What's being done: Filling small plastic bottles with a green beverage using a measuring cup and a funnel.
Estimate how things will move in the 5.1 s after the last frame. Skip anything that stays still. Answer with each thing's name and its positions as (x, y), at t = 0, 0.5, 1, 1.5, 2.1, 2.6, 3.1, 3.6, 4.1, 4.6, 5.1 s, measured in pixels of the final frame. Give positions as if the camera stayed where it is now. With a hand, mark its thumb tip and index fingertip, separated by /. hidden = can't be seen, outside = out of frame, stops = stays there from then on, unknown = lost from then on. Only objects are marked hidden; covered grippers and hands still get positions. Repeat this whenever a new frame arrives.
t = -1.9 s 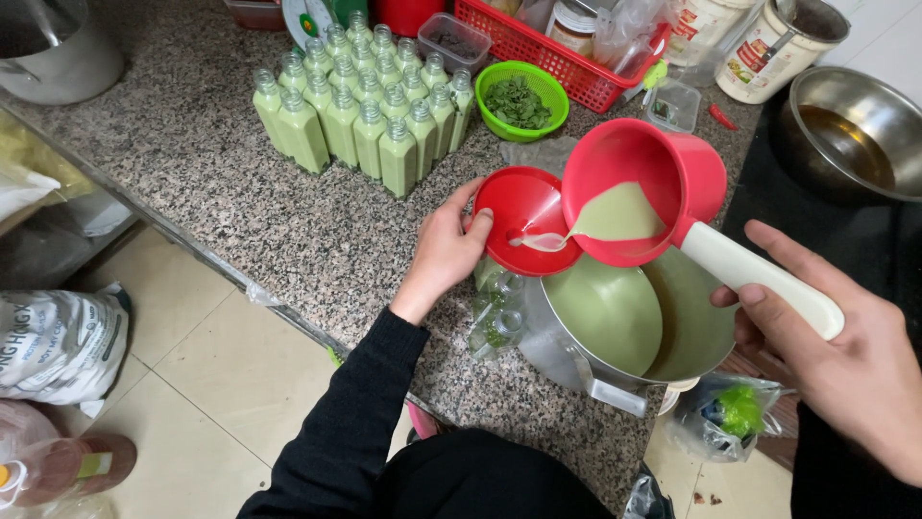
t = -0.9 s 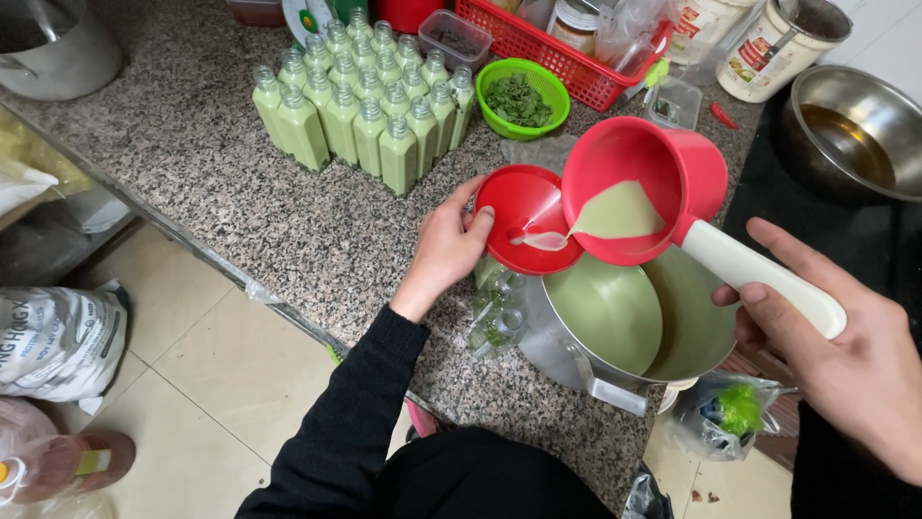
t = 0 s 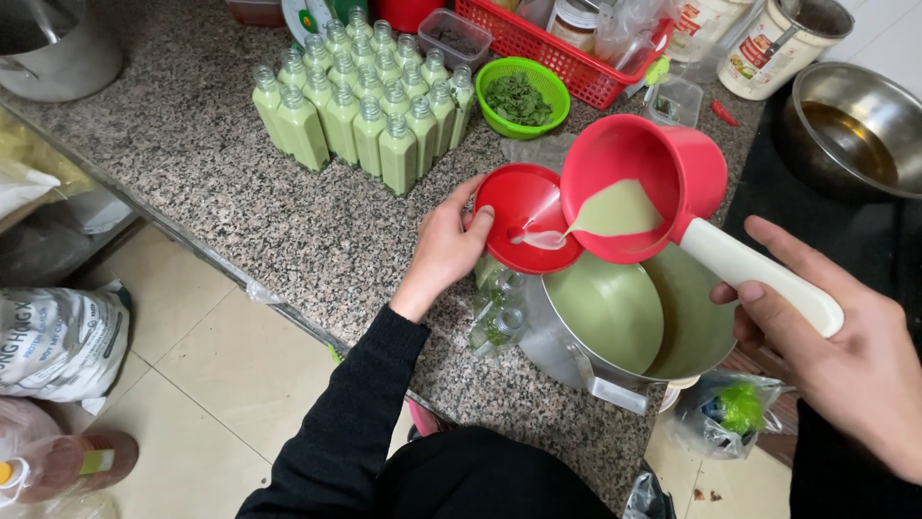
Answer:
right hand: (750, 288)/(754, 226) (750, 288)/(754, 227) (750, 289)/(755, 226) (753, 289)/(756, 225) (752, 289)/(756, 224) (753, 289)/(759, 225) (758, 287)/(762, 223) (764, 282)/(770, 217) stops

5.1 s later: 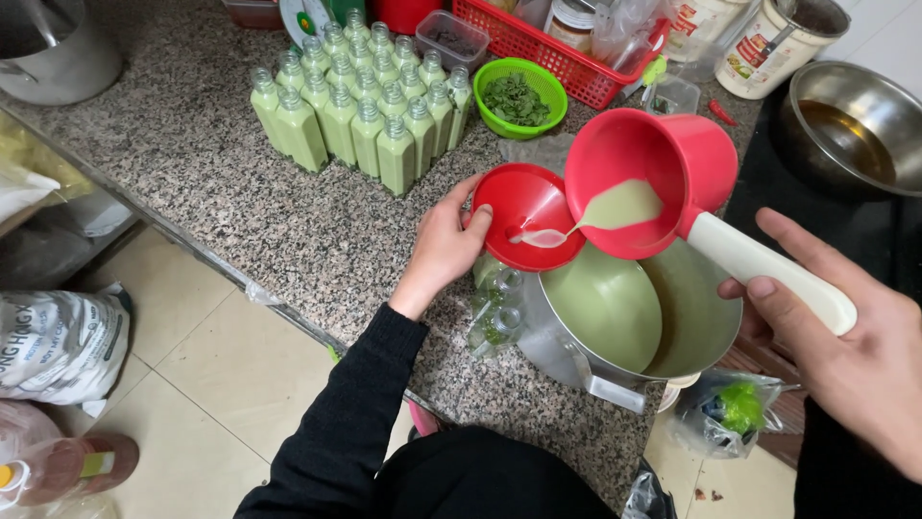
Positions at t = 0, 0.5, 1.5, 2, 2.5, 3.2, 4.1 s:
red measuring cup with white handle: (655, 185) (652, 184) (652, 182) (650, 180) (643, 178) (638, 174) (622, 168)
left hand: (489, 209)/(481, 172) (489, 210)/(481, 172) (490, 208)/(481, 171) (490, 208)/(481, 172) (490, 208)/(480, 172) (495, 201)/(477, 171) (458, 187)/(443, 166)
right hand: (761, 279)/(766, 215) (758, 280)/(763, 215) (757, 277)/(763, 213) (751, 280)/(757, 215) (744, 280)/(748, 215) (733, 285)/(739, 214) (723, 301)/(704, 257)

